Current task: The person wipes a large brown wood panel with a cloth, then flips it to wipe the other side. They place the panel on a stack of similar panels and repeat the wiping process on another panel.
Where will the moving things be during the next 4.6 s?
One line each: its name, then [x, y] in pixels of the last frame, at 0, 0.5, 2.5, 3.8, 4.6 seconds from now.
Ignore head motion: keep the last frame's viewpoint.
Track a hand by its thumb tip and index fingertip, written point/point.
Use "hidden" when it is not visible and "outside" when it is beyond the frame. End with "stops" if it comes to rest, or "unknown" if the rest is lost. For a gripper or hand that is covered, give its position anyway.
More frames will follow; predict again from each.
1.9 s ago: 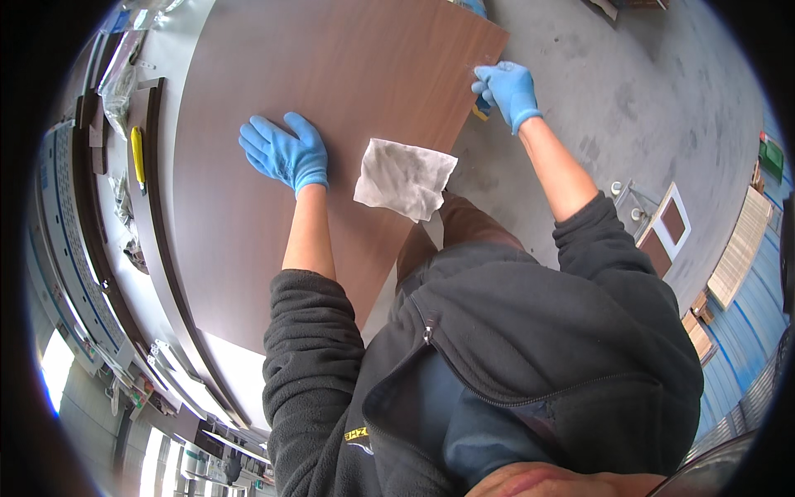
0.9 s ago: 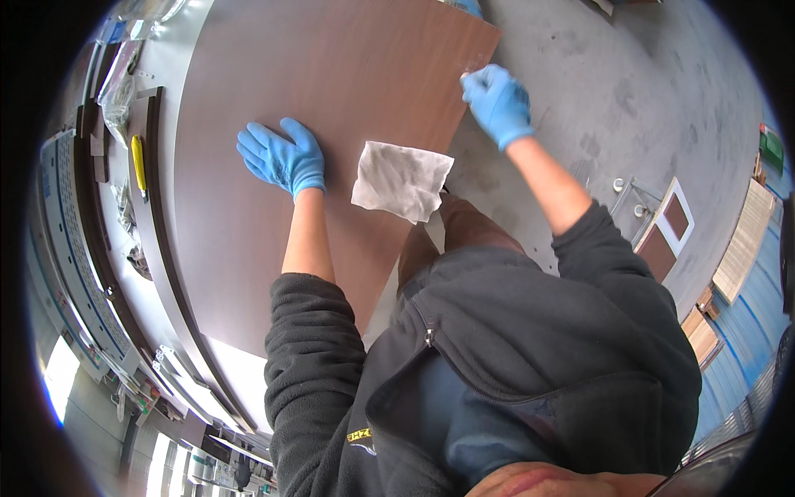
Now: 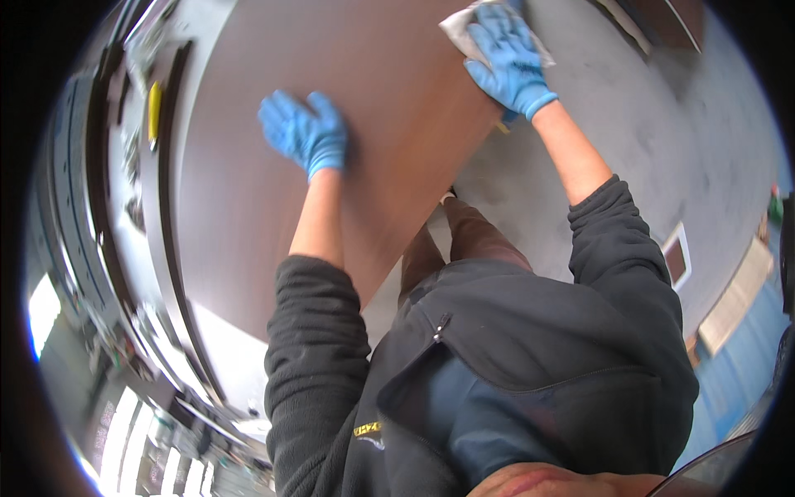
large brown wood panel: [342, 130] [342, 130] [342, 130] [310, 182] [332, 155]
white wiping cloth: [494, 34] [496, 18] [244, 308] [260, 22] [236, 298]
left hand: [317, 92]/[287, 95] [320, 172]/[285, 163] [378, 351]/[384, 344] [340, 350]/[346, 338] [341, 345]/[348, 332]
right hand: [477, 51]/[480, 15] [463, 40]/outside [261, 333]/[244, 328] [238, 50]/[246, 27] [244, 324]/[227, 316]

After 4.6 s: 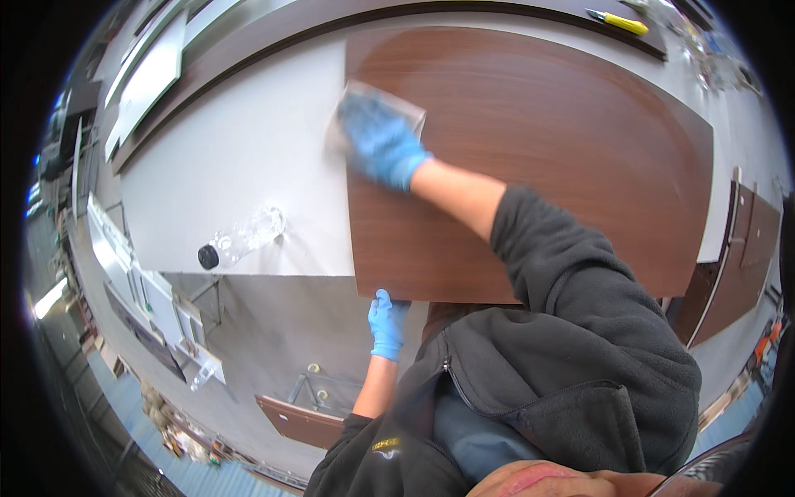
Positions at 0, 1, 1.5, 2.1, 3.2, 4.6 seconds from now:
large brown wood panel: [528, 162] [515, 173] [501, 164] [501, 164] [521, 165] [562, 175]
white wiping cloth: [374, 122] [399, 125] [655, 163] [603, 177] [702, 139] [696, 193]
left hand: [380, 289]/[388, 282] [370, 281]/[377, 279] [427, 291]/[427, 310] [568, 180]/[550, 158] [554, 175]/[539, 154] [549, 173]/[535, 151]
right hand: [350, 152]/[347, 119] [381, 149]/[382, 111] [649, 155]/[651, 149] [602, 182]/[604, 159] [693, 138]/[703, 129] [694, 193]/[703, 182]

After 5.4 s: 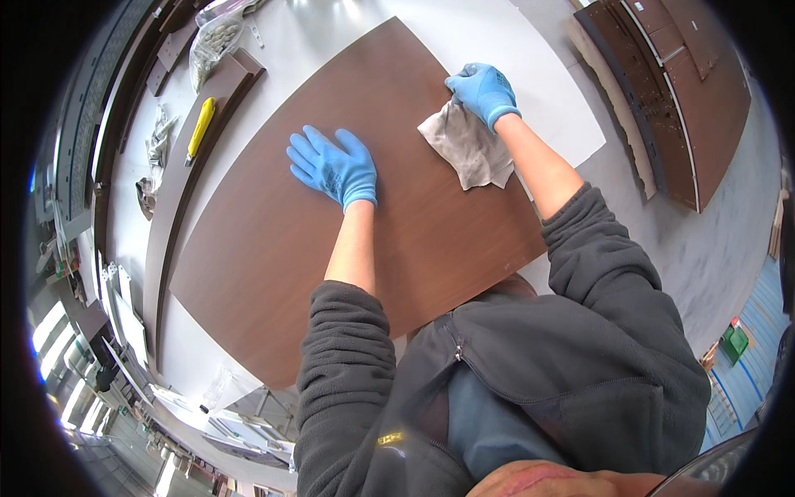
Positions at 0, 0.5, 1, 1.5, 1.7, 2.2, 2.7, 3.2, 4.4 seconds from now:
white wiping cloth: [467, 145] [467, 145] [467, 145] [467, 145] [467, 145] [467, 145] [467, 145] [467, 145] [386, 35]
right hand: [453, 79]/[459, 87] [447, 78]/[450, 85] [446, 77]/[450, 82] [445, 74]/[448, 79] [446, 74]/[448, 79] [446, 74]/[449, 79] [445, 76]/[449, 81] [445, 72]/[447, 76] [369, 58]/[372, 22]

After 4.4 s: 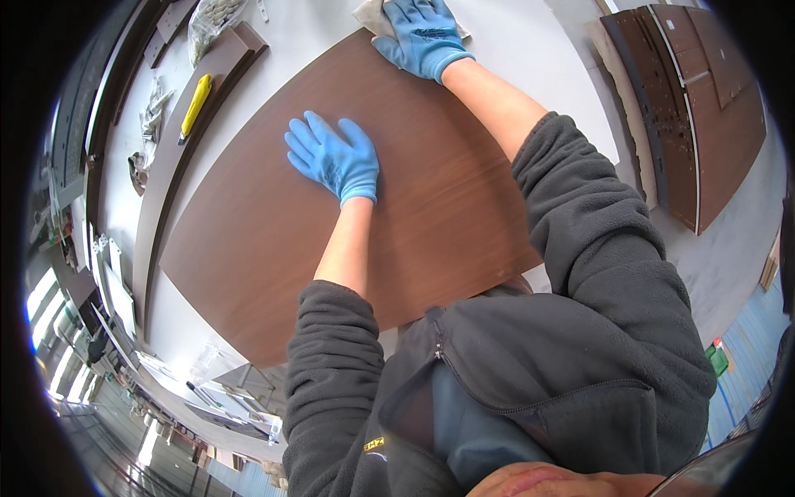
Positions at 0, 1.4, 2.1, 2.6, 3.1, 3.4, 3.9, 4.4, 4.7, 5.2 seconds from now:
white wiping cloth: [404, 19] hidden hidden [616, 231] [607, 269] [538, 244] [488, 153] [478, 199] [484, 142] [496, 156]
left hand: [346, 121]/[309, 114] [343, 121]/[309, 116] [344, 117]/[309, 110] [338, 111]/[304, 108] [568, 328]/[583, 297] [432, 184]/[425, 158] [388, 168]/[358, 136] unknown
right hand: [382, 42]/[390, 4] [425, 2]/outside [584, 279]/[579, 269] [636, 249]/[631, 234] [629, 282]/[627, 262] [545, 280]/[556, 257] [450, 172]/[479, 136] [444, 216]/[463, 181] [452, 168]/[470, 135] [468, 175]/[489, 146]

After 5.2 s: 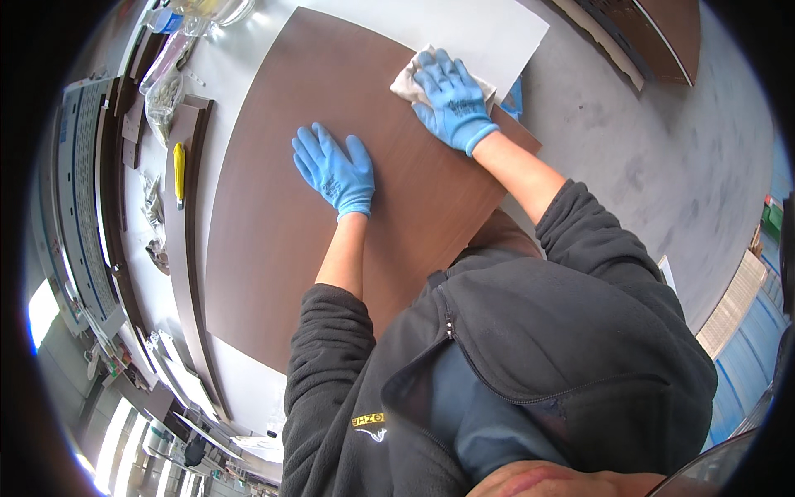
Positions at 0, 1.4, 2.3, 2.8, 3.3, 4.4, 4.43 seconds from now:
white wiping cloth: [437, 82] [431, 127] [443, 108] [449, 101] [451, 114] [439, 195] [436, 200]
right hand: [420, 108]/[420, 74] [415, 158]/[424, 112] [499, 125]/[504, 114] [501, 125]/[504, 115] [500, 127]/[503, 114] [502, 121]/[505, 108] [503, 119]/[505, 107]

